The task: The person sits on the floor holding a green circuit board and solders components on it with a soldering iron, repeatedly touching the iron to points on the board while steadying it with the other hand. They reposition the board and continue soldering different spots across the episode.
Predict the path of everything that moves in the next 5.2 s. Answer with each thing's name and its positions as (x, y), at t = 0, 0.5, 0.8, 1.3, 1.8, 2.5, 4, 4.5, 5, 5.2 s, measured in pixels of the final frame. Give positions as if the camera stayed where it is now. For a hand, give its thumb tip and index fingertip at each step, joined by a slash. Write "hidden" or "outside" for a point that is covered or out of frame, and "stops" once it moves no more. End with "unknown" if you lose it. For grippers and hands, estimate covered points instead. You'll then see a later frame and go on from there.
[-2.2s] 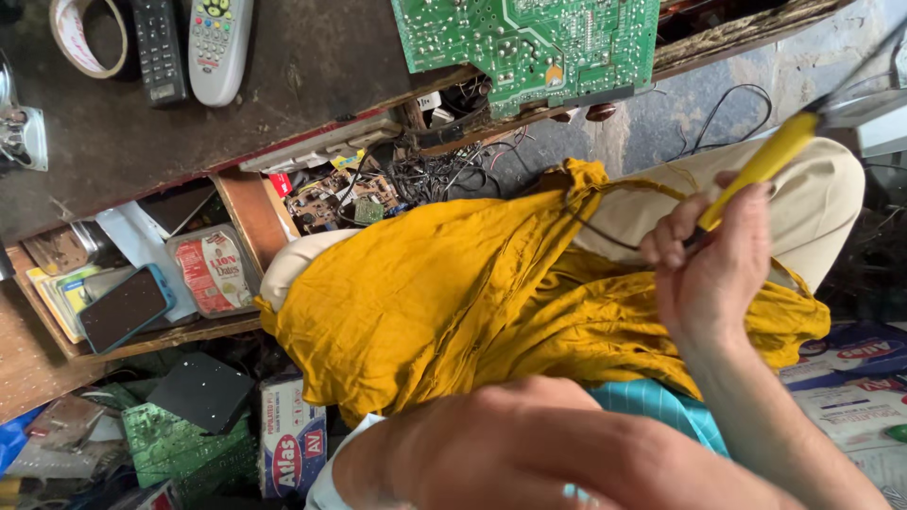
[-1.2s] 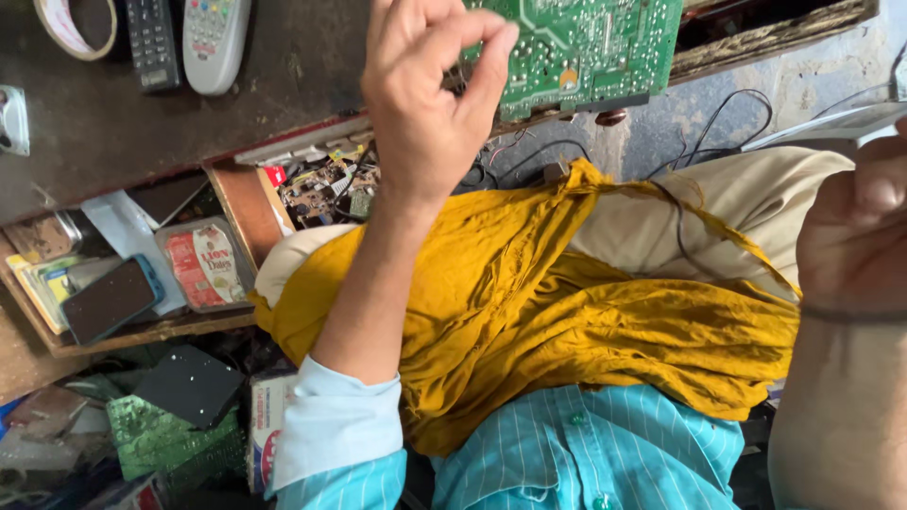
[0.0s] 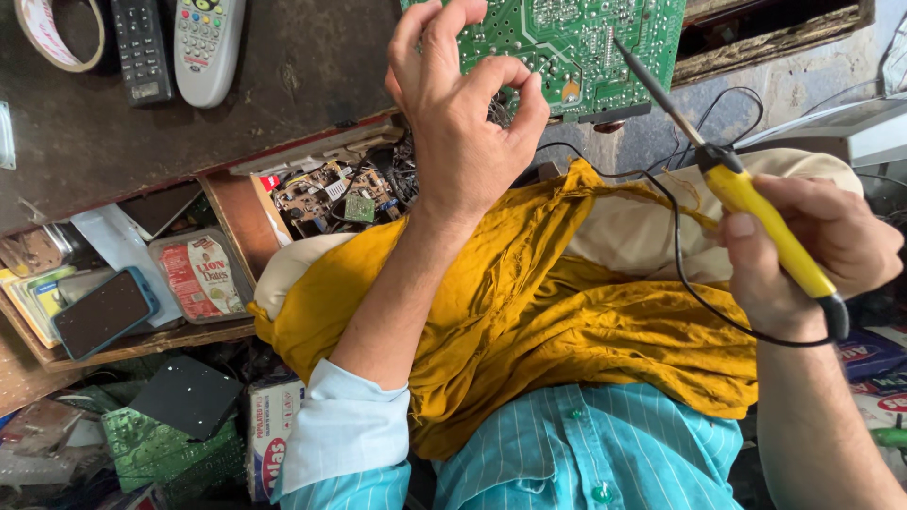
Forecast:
yellow soldering iron: (730, 184) (699, 175) (690, 173) (693, 173) (687, 173) (803, 137) (726, 155) (767, 110) (801, 27) (858, 12)
right hand: (748, 212)/(771, 192) (718, 197)/(734, 179) (711, 193)/(725, 176) (712, 195)/(727, 172) (705, 195)/(719, 179) (821, 178)/(837, 154) (743, 180)/(756, 163) (814, 133)/(815, 118) (855, 54)/(828, 25) (857, 64)/(848, 38)

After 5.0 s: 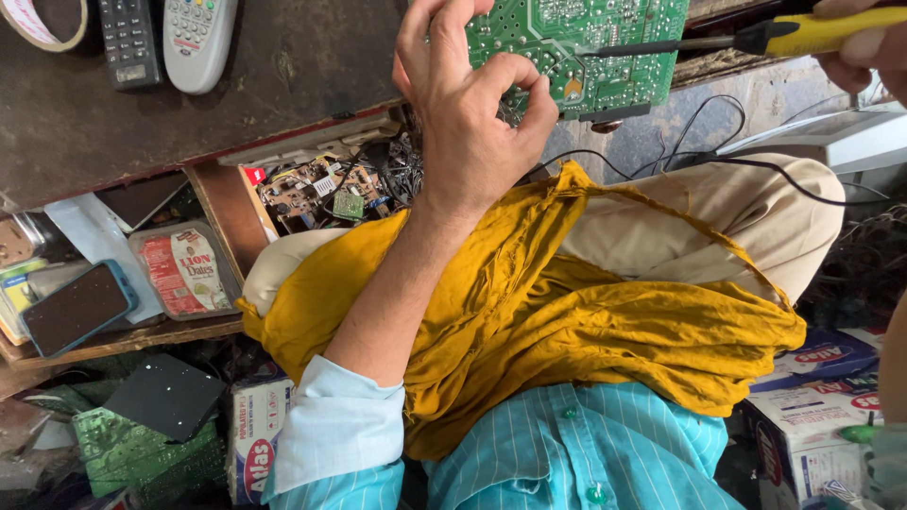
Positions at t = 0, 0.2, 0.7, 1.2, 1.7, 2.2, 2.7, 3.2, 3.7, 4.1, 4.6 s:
yellow soldering iron: (791, 35) (844, 23) (722, 204) (702, 188) (699, 181) (685, 191) (772, 188) (718, 200) (728, 210) (691, 238) (702, 231)
short piece of solder wire: (558, 67) (558, 69) (563, 78) (565, 76) (568, 72) (566, 71) (567, 56) (568, 41) (576, 62) (576, 75) (577, 89)
left hand: (538, 82)/(523, 92) (540, 85)/(525, 93) (543, 92)/(529, 102) (546, 91)/(530, 102) (549, 86)/(535, 97) (550, 86)/(534, 96) (493, 52)/(485, 52) (554, 57)/(543, 59) (560, 76)/(548, 75) (558, 86)/(548, 84) (557, 96)/(556, 86)
right hand: (841, 63)/(816, 35) (842, 73)/(835, 48) (751, 223)/(769, 211) (729, 213)/(743, 200) (720, 205)/(734, 196) (695, 221)/(709, 196) (788, 225)/(804, 205) (735, 225)/(755, 209) (750, 237)/(765, 224) (716, 252)/(730, 243) (730, 246)/(743, 238)

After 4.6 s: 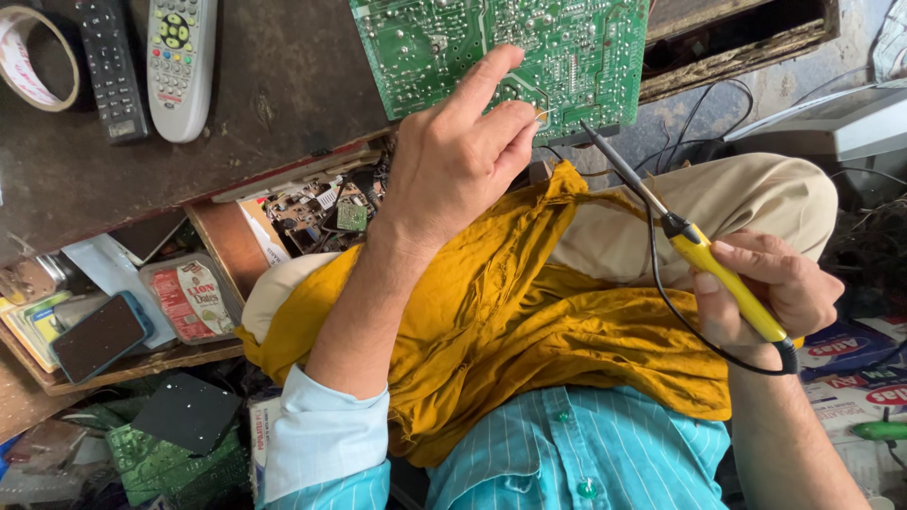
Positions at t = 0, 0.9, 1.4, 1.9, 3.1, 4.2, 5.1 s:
yellow soldering iron: (687, 241) (674, 224) (669, 223) (669, 223) (657, 235) (668, 239) (740, 211)
left hand: (529, 119)/(525, 111) (535, 116)/(528, 108) (537, 119)/(529, 108) (534, 111)/(521, 109) (527, 115)/(516, 113) (480, 79)/(476, 92) (468, 70)/(472, 78)
right hand: (715, 256)/(729, 247) (695, 242)/(714, 232) (695, 242)/(711, 233) (695, 244)/(711, 234) (677, 255)/(694, 243) (668, 265)/(689, 253) (746, 255)/(774, 245)

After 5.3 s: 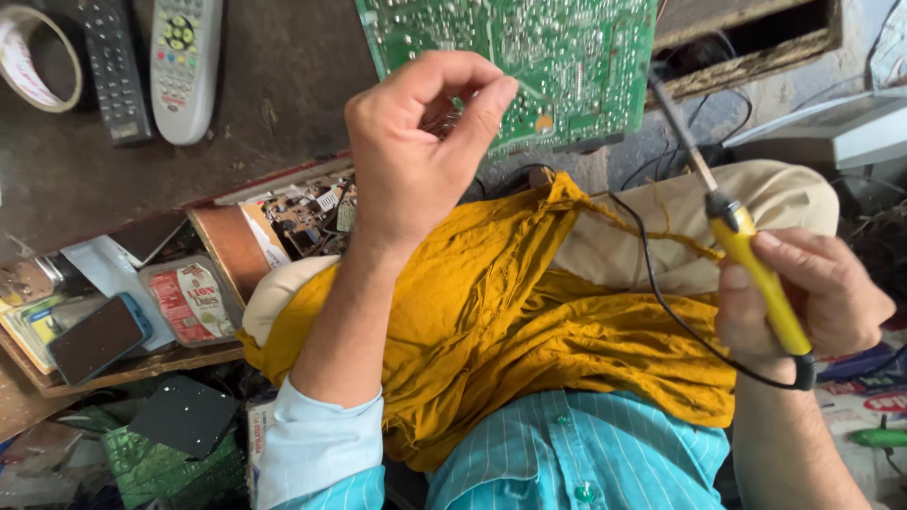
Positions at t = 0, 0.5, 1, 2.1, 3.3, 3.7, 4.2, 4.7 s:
yellow soldering iron: (731, 227) (709, 213) (683, 204) (680, 204) (675, 215) (670, 211) (665, 225) (679, 226)
short piece of solder wire: (527, 88) (550, 88) (548, 88) (546, 84) (545, 97) (543, 96) (549, 93) (553, 101)
left hand: (502, 82)/(497, 83) (535, 110)/(525, 101) (532, 109)/(519, 107) (531, 104)/(518, 100) (524, 111)/(516, 110) (524, 111)/(517, 108) (530, 111)/(521, 107) (533, 114)/(525, 111)
right hand: (746, 264)/(769, 251) (742, 237)/(751, 220) (714, 231)/(719, 217) (708, 229)/(713, 214) (704, 237)/(715, 219) (698, 235)/(710, 218) (683, 253)/(703, 235) (704, 246)/(720, 230)

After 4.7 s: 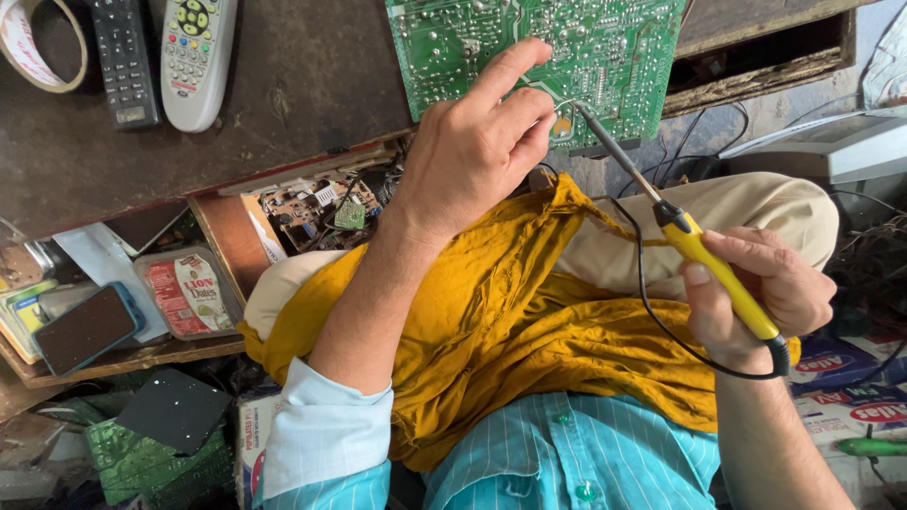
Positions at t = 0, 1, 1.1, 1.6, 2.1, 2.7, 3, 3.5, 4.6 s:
yellow soldering iron: (680, 231) (693, 205) (695, 207) (704, 213) (712, 215) (688, 211) (729, 209) (691, 208) (784, 214)
left hand: (544, 115)/(536, 112) (545, 115)/(535, 112) (544, 115)/(534, 112) (541, 109)/(534, 108) (544, 113)/(538, 112) (539, 112)/(532, 108) (553, 105)/(539, 104) (553, 104)/(543, 100) (528, 77)/(524, 70)
right hand: (705, 252)/(720, 237) (721, 236)/(721, 219) (723, 236)/(725, 217) (728, 239)/(735, 219) (734, 243)/(741, 222) (719, 239)/(727, 220) (762, 246)/(768, 220) (725, 240)/(724, 224) (822, 252)/(824, 232)

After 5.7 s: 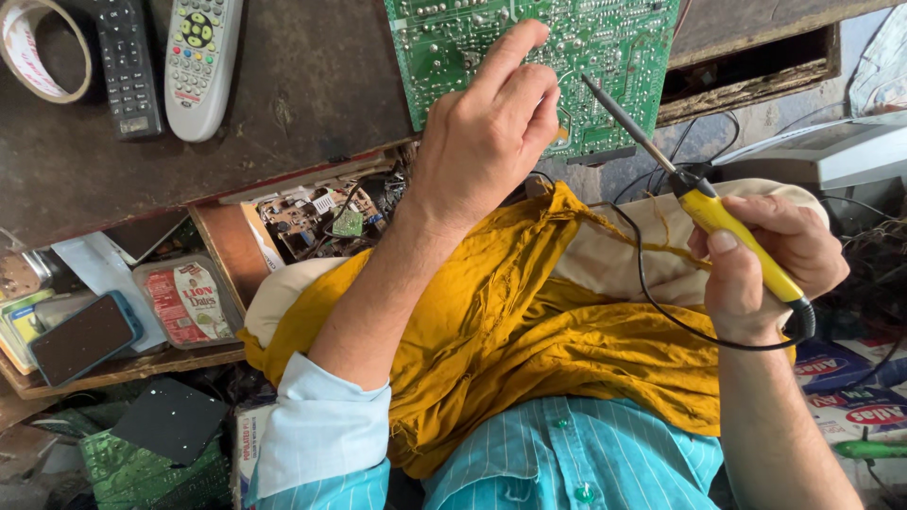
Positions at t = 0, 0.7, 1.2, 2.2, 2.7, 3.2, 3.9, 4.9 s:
yellow soldering iron: (699, 200) (691, 196) (689, 195) (728, 200) (677, 204) (673, 199) (662, 200) (682, 195)
short piece of solder wire: (565, 75) (567, 76) (565, 78) (561, 79) (544, 89) (549, 89) (487, 34) (540, 85)
left hand: (550, 93)/(539, 88) (551, 95)/(540, 91) (553, 94)/(539, 90) (545, 94)/(533, 92) (524, 102)/(515, 100) (530, 98)/(521, 100) (474, 57)/(461, 56) (519, 95)/(511, 90)
right hand: (730, 230)/(738, 211) (723, 223)/(725, 207) (720, 222)/(725, 206) (766, 230)/(767, 213) (706, 223)/(712, 209) (701, 221)/(711, 199) (682, 221)/(696, 205) (716, 227)/(712, 208)

